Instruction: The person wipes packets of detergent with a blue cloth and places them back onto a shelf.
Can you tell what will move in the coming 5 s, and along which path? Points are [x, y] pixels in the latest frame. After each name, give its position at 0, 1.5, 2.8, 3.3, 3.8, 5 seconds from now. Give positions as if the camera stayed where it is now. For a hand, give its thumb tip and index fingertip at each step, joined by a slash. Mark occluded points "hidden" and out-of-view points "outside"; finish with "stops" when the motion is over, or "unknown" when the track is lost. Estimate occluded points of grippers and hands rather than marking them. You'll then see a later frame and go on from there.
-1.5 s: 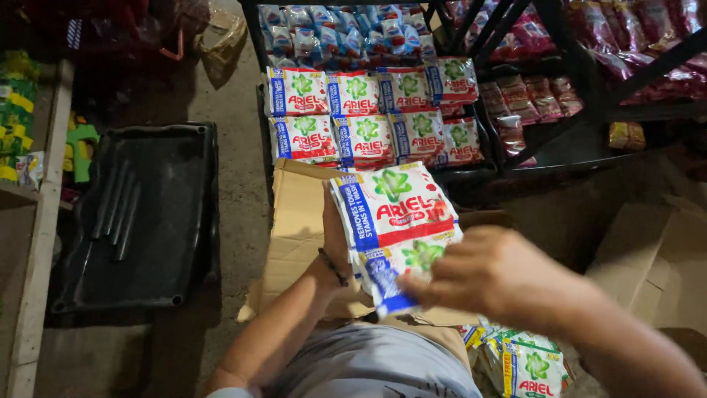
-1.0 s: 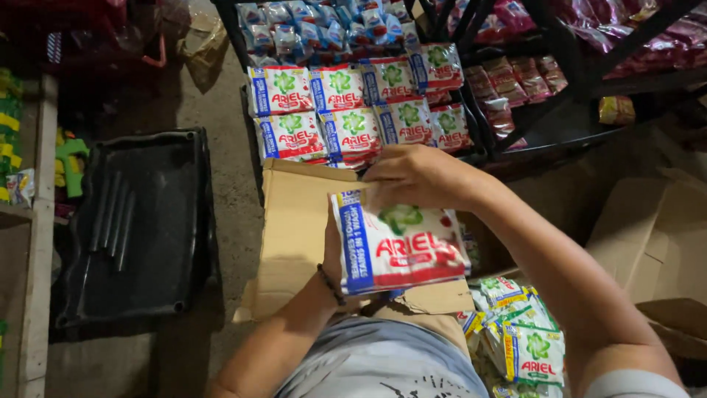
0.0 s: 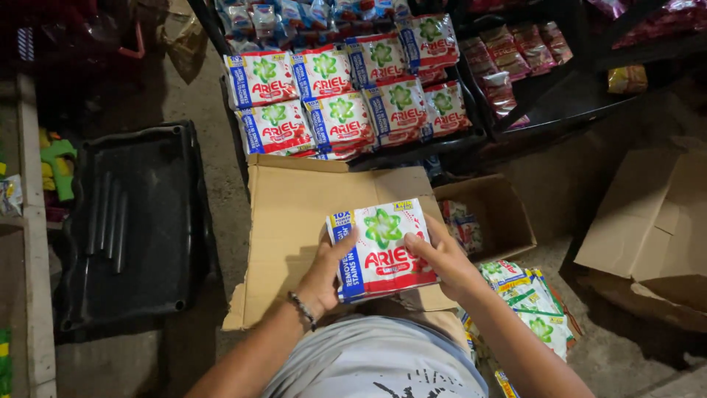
stack of red and white Ariel detergent packets: [382, 250] [442, 169] [444, 103] [454, 107] stops
left hand: [353, 228]/[349, 225] [436, 158]/[421, 168] [423, 93]/[415, 74] [420, 83]/[411, 62] [407, 84]/[406, 63] [356, 262]/[358, 239]
right hand: [404, 234]/[412, 216] [463, 150]/[461, 173] [462, 82]/[466, 78] [434, 61]/[441, 44] [429, 68]/[436, 49] [373, 274]/[373, 253]

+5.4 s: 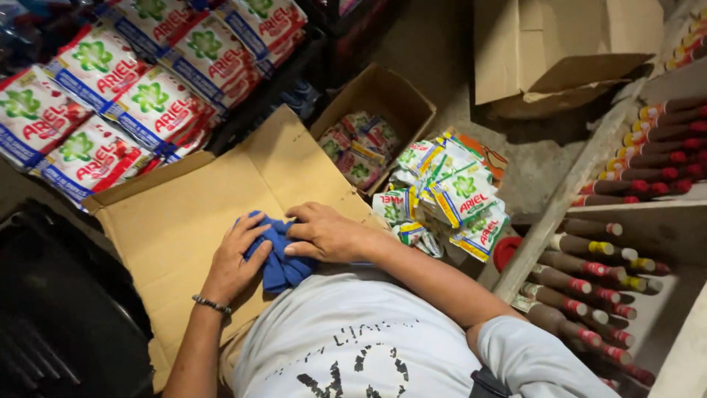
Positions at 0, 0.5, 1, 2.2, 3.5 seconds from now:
blue cloth: [282, 254] [275, 240] [261, 246] [270, 251] [285, 236]
flat cardboard sheet: [226, 216] [226, 216] [226, 216] [226, 216] [259, 183]
left hand: [270, 243]/[270, 225] [253, 239]/[255, 216] [250, 234]/[252, 212] [240, 230]/[241, 226] [263, 178]/[256, 159]
right hand: [291, 252]/[285, 235] [446, 162]/[448, 153] [439, 190]/[445, 160] [379, 200]/[376, 183] [351, 171]/[352, 154]

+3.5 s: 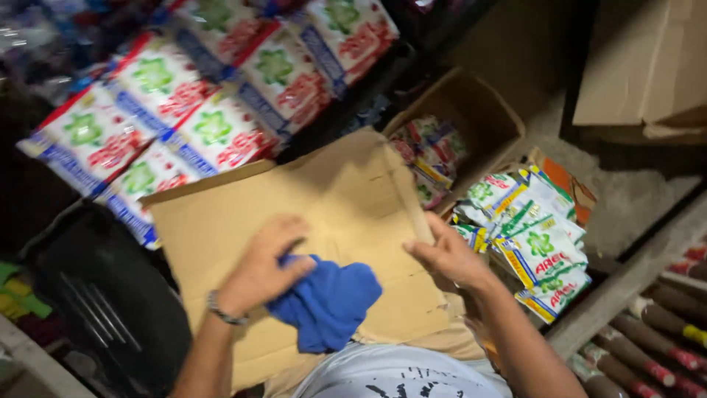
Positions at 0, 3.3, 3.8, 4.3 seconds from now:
blue cloth: [326, 298] hidden [570, 347] [503, 261]
flat cardboard sheet: [304, 243] hidden [599, 237] [435, 175]
strip of red and white Ariel detergent packets: hidden [406, 182] [412, 158] [149, 290]
left hand: [312, 262]/[305, 232] [398, 189]/[394, 188] [403, 170]/[394, 146] [125, 330]/[120, 276]

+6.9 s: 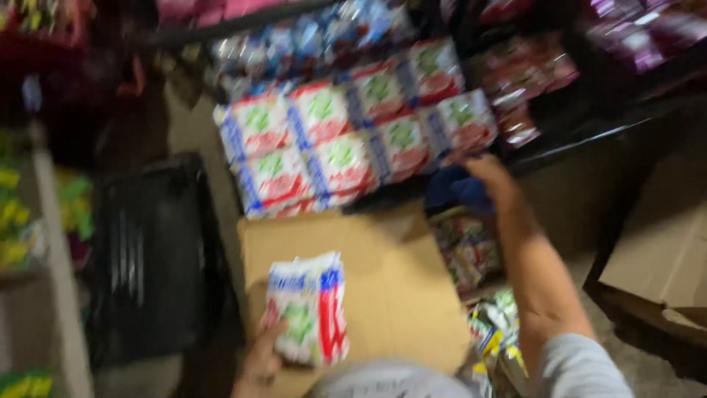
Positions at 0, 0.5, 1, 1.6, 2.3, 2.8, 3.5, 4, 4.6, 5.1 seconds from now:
blue cloth: [458, 191] [399, 290] [395, 295] [400, 278] [363, 288] [371, 283] [411, 254] [337, 253] [409, 225] [351, 234]
strip of red and white Ariel detergent packets: [306, 310] [347, 293] [339, 273] [340, 292] [329, 263] [335, 257] [355, 267] [357, 269] [357, 263] [347, 270]
left hand: [293, 323]/[287, 302] [328, 293]/[325, 272] [338, 306]/[322, 274] [342, 336]/[335, 292] [306, 216]/[298, 209] [312, 221]/[300, 210] [345, 279]/[345, 259] [334, 252]/[336, 246] [333, 256]/[329, 247] [330, 256]/[330, 249]
right hand: [468, 166]/[473, 171] [391, 248]/[378, 241] [394, 264]/[389, 248] [393, 265]/[398, 244] [365, 346]/[351, 297] [378, 321]/[357, 300] [390, 268]/[384, 243] [332, 261]/[333, 251] [398, 224]/[402, 212] [342, 255]/[346, 238]

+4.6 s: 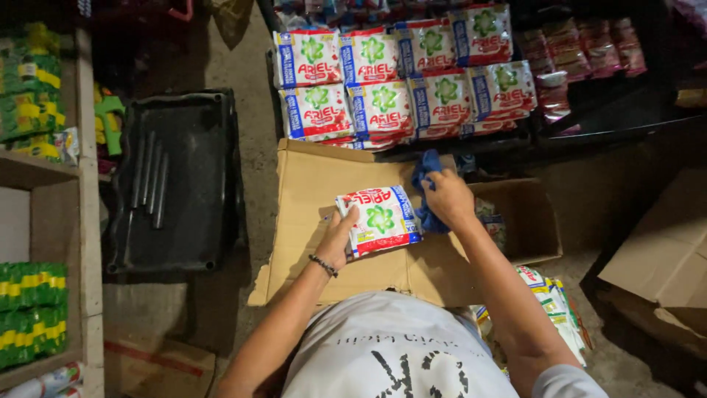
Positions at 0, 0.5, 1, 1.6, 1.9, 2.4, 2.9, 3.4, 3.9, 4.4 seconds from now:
blue cloth: [431, 188] [378, 186] [400, 229] [347, 201] [358, 194] [379, 184] [349, 230] [386, 240] [372, 172] [415, 206]
left hand: [357, 207]/[352, 203] [354, 207]/[352, 205] [357, 204]/[353, 199] [372, 248]/[365, 220] [375, 248]/[353, 197] [318, 200]/[355, 195] [329, 203]/[353, 207] [365, 206]/[355, 198] [354, 211]/[351, 201] [360, 212]/[351, 204]
right hand: [421, 185]/[426, 176] [369, 204]/[373, 191] [398, 255]/[401, 248] [343, 210]/[343, 204] [349, 179]/[357, 186] [354, 198]/[358, 183] [339, 266]/[340, 252] [385, 269]/[387, 261] [371, 176]/[372, 171] [408, 211]/[416, 210]

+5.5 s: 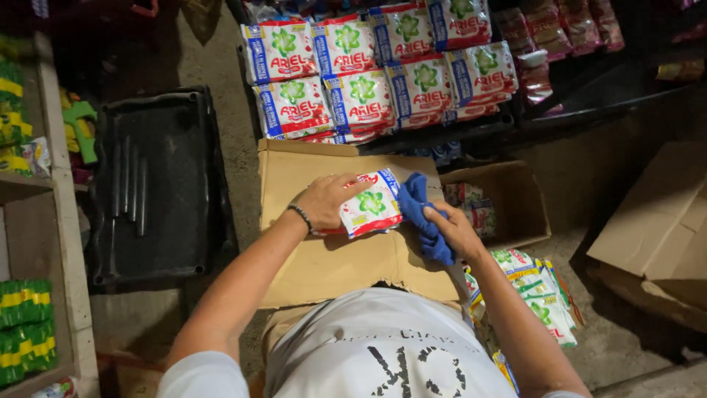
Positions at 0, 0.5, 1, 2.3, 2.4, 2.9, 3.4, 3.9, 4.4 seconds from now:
blue cloth: [425, 216] [446, 213] [441, 180] [340, 238] [345, 240] [376, 184] [388, 221] [386, 206] [408, 208]
strip of red and white Ariel detergent packets: [368, 205] [353, 177] [373, 214] [366, 204] [366, 206] [367, 215] [360, 212] stops
left hand: [345, 215]/[370, 186] [325, 153]/[344, 151] [342, 203]/[367, 207] [309, 198]/[343, 215] [313, 192]/[350, 210] [364, 221]/[363, 215] [353, 214]/[357, 212] stops
right hand: [426, 216]/[422, 219] [455, 195]/[452, 195] [448, 173]/[444, 166] [348, 264]/[348, 258] [355, 260]/[353, 255] [369, 190]/[372, 185] [390, 258]/[387, 248] [377, 223]/[377, 216] [393, 206]/[398, 204]

